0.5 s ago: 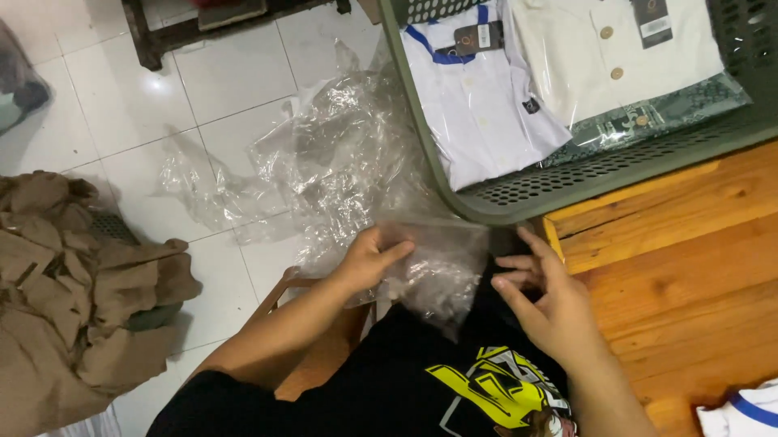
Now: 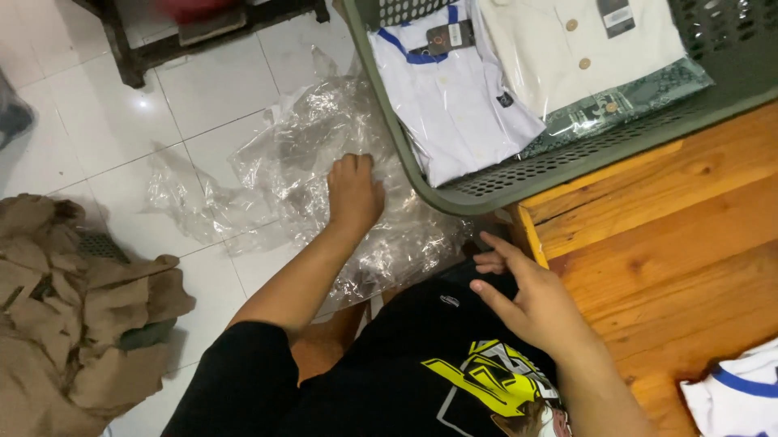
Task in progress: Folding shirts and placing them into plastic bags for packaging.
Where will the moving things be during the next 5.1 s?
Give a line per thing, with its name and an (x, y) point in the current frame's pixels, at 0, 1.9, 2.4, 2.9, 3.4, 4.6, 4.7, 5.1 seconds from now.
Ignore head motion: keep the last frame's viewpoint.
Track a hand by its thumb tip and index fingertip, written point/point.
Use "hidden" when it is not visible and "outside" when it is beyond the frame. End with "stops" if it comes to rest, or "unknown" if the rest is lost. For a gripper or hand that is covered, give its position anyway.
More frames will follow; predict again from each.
crumpled clear plastic bag: (383, 237) (454, 250) hidden hidden hidden hidden hidden hidden
folded white shirt with blue collar and panel: (739, 398) outside outside (712, 364) (713, 359) (680, 353) stops
right hand: (477, 286)/(483, 236) (773, 397)/outside outside outside outside outside outside outside

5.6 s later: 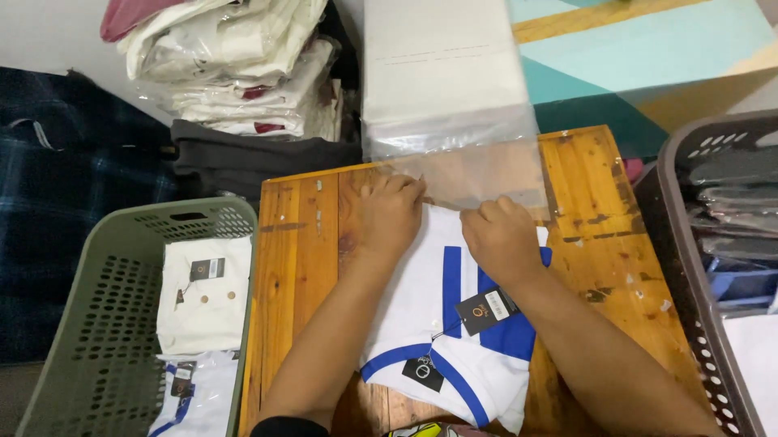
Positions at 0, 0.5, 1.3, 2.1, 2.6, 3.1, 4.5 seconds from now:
flat clear plastic bag: (455, 127) (455, 132) (474, 238) (533, 284) (490, 226) (455, 266) (430, 257)
flat clear plastic bag: hidden hidden (455, 110) (449, 117) (441, 101) (436, 94) (432, 87)
left hand: (418, 197)/(423, 189) (431, 201)/(438, 186) (450, 169)/(440, 171) (454, 209)/(434, 182) (441, 215)/(462, 193) (396, 305)/(399, 309) (404, 291)/(410, 294)
right hand: (467, 213)/(473, 223) (460, 225)/(466, 234) (456, 344)/(440, 334) (466, 184)/(473, 162) (460, 161)/(469, 111) (438, 141)/(453, 103) (417, 128)/(427, 103)

